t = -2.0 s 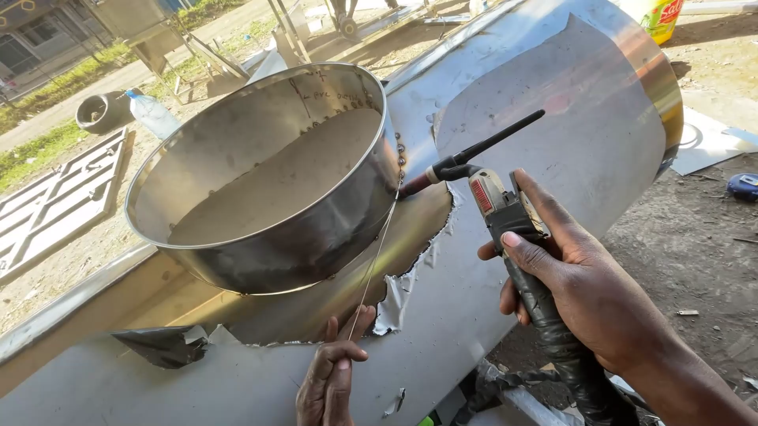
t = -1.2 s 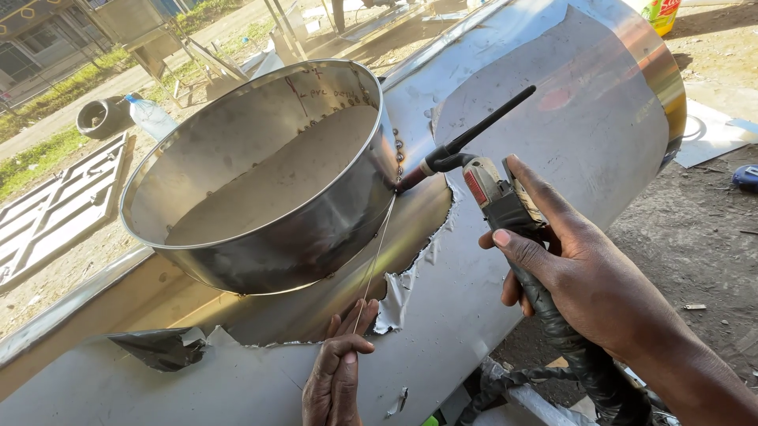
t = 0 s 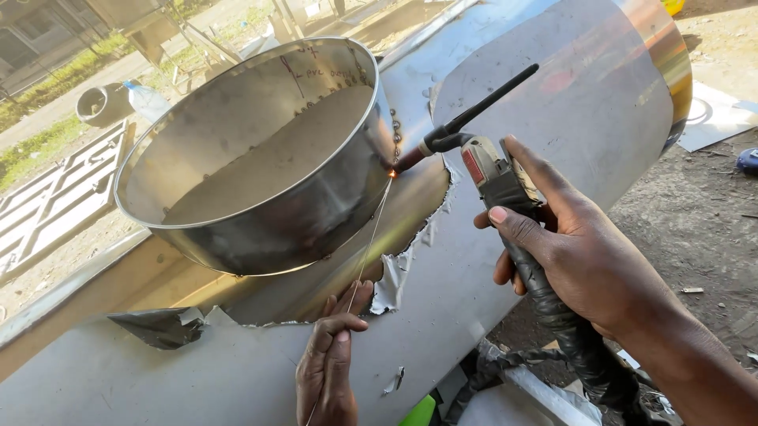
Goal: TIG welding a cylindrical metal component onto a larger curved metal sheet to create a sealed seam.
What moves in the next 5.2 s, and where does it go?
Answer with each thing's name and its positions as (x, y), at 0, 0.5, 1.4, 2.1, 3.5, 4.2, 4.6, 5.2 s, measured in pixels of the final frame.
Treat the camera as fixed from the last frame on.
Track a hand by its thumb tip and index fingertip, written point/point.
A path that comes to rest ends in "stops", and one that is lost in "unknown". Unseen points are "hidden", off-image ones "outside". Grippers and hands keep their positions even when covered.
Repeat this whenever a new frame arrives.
TIG welding torch with black taped handle: (502, 192) (502, 194) (500, 198) (504, 195) (507, 196) (525, 195) (516, 197) (512, 199)
thin metal filler rod: (356, 288) (354, 293) (354, 299) (357, 297) (351, 307) (355, 293) (360, 287) (360, 289)
left hand: (341, 333)/(369, 337) (342, 332)/(368, 338) (344, 333)/(370, 336) (344, 340)/(369, 345) (339, 346)/(363, 347) (340, 345)/(367, 337) (349, 336)/(377, 324) (350, 334)/(378, 319)
right hand: (497, 212)/(509, 134) (496, 212)/(508, 135) (493, 219)/(496, 146) (499, 217)/(506, 140) (502, 216)/(513, 142) (527, 211)/(538, 137) (517, 209)/(530, 139) (512, 215)/(522, 143)

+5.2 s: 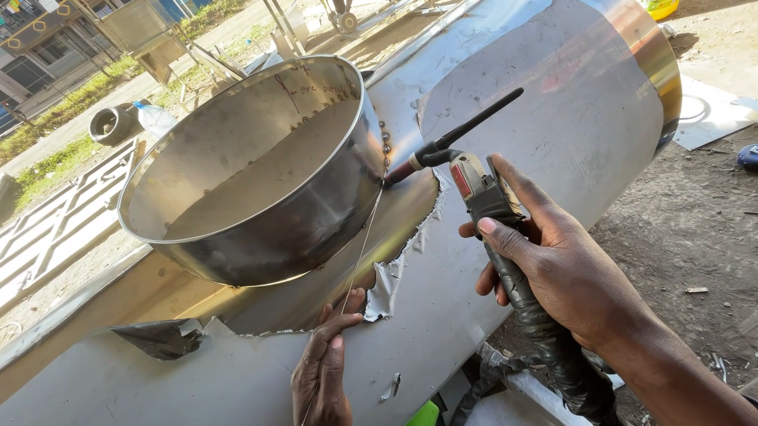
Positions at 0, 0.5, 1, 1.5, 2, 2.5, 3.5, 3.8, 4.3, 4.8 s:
TIG welding torch with black taped handle: (488, 206) (484, 213) (485, 209) (485, 207) (465, 227) (460, 234) (459, 240) (462, 233) stops
thin metal filler rod: (347, 296) (345, 303) (344, 307) (332, 312) (283, 356) (282, 355) (273, 380) (276, 373) stops
left hand: (338, 340)/(366, 325) (337, 341)/(365, 319) (333, 351)/(363, 332) (321, 345)/(343, 334) (284, 365)/(305, 332) (287, 360)/(305, 325) (282, 366)/(306, 341) stops
right hand: (487, 221)/(498, 151) (478, 230)/(477, 162) (478, 226)/(495, 156) (482, 226)/(499, 155) (461, 242)/(479, 170) (451, 256)/(472, 173) (445, 261)/(456, 181) (454, 256)/(472, 175) stops

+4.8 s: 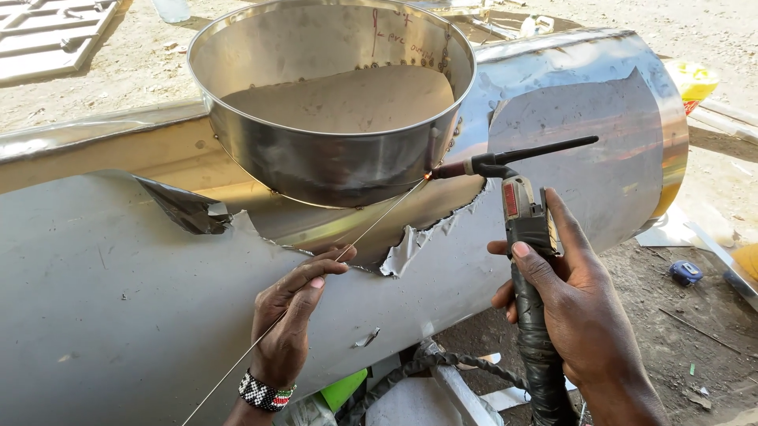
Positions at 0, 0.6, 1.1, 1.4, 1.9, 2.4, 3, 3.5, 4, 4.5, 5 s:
TIG welding torch with black taped handle: (526, 231) (519, 238) (527, 235) (523, 240) (507, 253) (500, 259) (496, 257) (500, 256) (510, 271) (524, 298) (491, 308)
thin metal filler rod: (310, 286) (294, 304) (299, 296) (299, 298) (296, 297) (289, 301) (281, 306) (280, 305) (230, 313) outside (242, 278)
left hand: (319, 283)/(348, 271) (315, 290)/(343, 274) (315, 288)/(340, 282) (309, 293)/(330, 294) (305, 288)/(326, 294) (305, 287)/(328, 290) (301, 290)/(323, 293) (300, 290)/(323, 294) (223, 321)/(259, 323) outside (214, 301)/(250, 319)
right hand: (521, 247)/(551, 187) (511, 250)/(534, 194) (525, 250)/(552, 193) (520, 256)/(549, 196) (506, 267)/(540, 211) (495, 273)/(526, 216) (491, 273)/(528, 218) (495, 271)/(532, 215) (505, 287)/(549, 240) (525, 311)/(558, 266) (496, 320)/(535, 280)

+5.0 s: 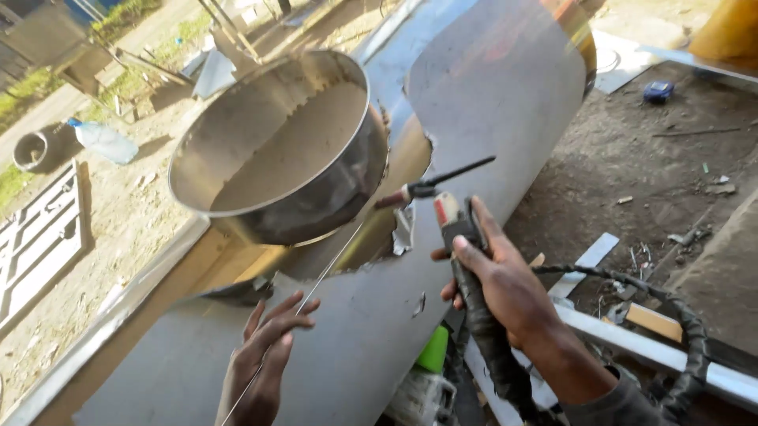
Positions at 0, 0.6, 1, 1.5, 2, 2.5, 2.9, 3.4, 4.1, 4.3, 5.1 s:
TIG welding torch with black taped handle: (459, 235) (429, 236) (421, 242) (420, 243) (415, 241) (414, 239) (416, 238) (414, 246) (408, 247) stops
thin metal filler rod: (296, 314) (283, 293) (279, 290) (280, 288) (275, 290) (269, 295) (273, 292) (269, 297) (261, 301) stops
left hand: (289, 335)/(317, 334) (278, 303)/(302, 302) (275, 301)/(297, 295) (275, 300)/(298, 293) (275, 297)/(298, 292) (266, 304)/(288, 304) (267, 303)/(292, 302) (266, 304)/(288, 310) stops
right hand: (459, 242)/(481, 198) (424, 247)/(449, 197) (414, 253)/(441, 201) (412, 256)/(438, 204) (407, 253)/(427, 201) (408, 251)/(432, 201) (409, 252)/(434, 200) (407, 259)/(432, 207) (400, 261)/(418, 209) (399, 261)/(417, 210) (400, 259)/(424, 207)

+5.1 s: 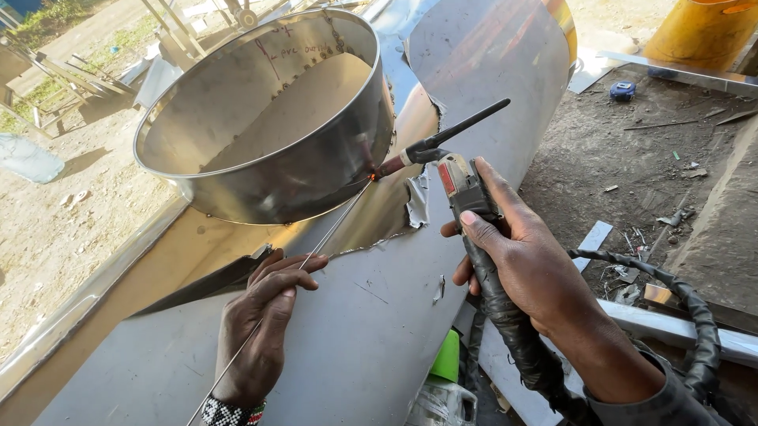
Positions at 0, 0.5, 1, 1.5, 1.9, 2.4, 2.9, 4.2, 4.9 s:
TIG welding torch with black taped handle: (469, 201) (472, 201) (470, 201) (471, 199) (473, 197) (477, 194) (474, 195) (442, 183) (433, 226)
thin metal filler rod: (288, 284) (291, 285) (289, 285) (287, 288) (288, 290) (291, 291) (287, 291) outside (141, 233)
left hand: (285, 288)/(318, 294) (288, 287)/(320, 289) (287, 294)/(320, 293) (287, 291)/(319, 295) (292, 287)/(326, 287) (300, 284)/(331, 285) (290, 287)/(324, 289) outside (125, 242)/(155, 267)
right hand: (468, 215)/(483, 158) (468, 215)/(480, 157) (464, 215)/(468, 158) (469, 211)/(479, 155) (471, 210)/(477, 151) (472, 209)/(473, 150) (472, 208)/(481, 148) (425, 162)/(470, 132) (423, 215)/(482, 203)

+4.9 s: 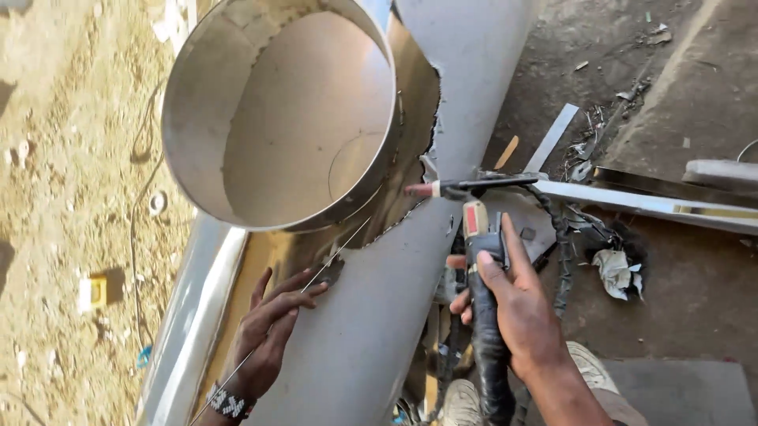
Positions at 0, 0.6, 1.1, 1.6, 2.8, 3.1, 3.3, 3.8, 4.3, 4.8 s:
TIG welding torch with black taped handle: (483, 248) (444, 253) (443, 239) (443, 234) (438, 239) (436, 240) (440, 237) stops
thin metal filler rod: (296, 295) (283, 273) (279, 270) (281, 266) (306, 264) (302, 274) (302, 272) (308, 266) stops
left hand: (294, 306)/(316, 312) (282, 279)/(304, 274) (283, 275)/(306, 271) (288, 265)/(312, 256) (305, 276)/(327, 266) stops
right hand: (484, 256)/(509, 215) (442, 262)/(471, 220) (439, 247)/(470, 203) (437, 244)/(466, 198) (430, 244)/(456, 202) (429, 247)/(452, 203) (434, 248)/(463, 203) (442, 242)/(471, 198) (442, 242)/(470, 199) (435, 245)/(465, 199)

